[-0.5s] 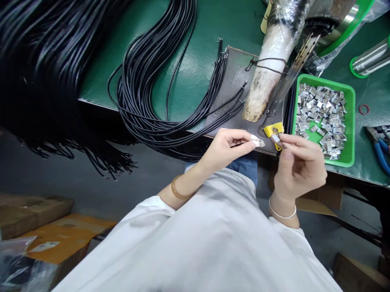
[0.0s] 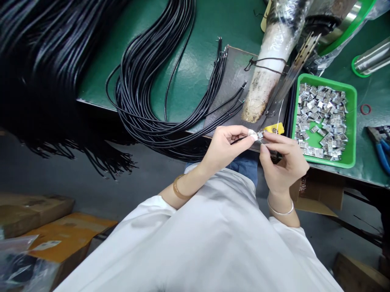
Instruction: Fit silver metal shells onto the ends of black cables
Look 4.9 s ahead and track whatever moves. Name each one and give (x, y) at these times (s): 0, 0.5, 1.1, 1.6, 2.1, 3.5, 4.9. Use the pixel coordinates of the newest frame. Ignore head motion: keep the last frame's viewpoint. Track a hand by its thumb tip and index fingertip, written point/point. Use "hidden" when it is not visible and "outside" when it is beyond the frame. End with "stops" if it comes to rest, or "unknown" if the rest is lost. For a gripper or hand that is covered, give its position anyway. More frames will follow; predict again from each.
black cable: (239, 138) (240, 134) (241, 138) (240, 136) (240, 136) (241, 137) (239, 146)
silver metal shell: (260, 135) (258, 132) (261, 137) (262, 133) (259, 133) (262, 133) (268, 147)
left hand: (262, 140)/(258, 140) (261, 135)/(254, 139) (255, 140)/(254, 142) (261, 136)/(254, 139) (262, 135)/(254, 139) (256, 136)/(255, 140) (265, 151)/(258, 154)
right hand: (261, 146)/(265, 146) (263, 141)/(264, 139) (268, 146)/(269, 143) (266, 143)/(268, 141) (264, 141)/(266, 143) (265, 142)/(268, 144) (287, 146)/(291, 141)

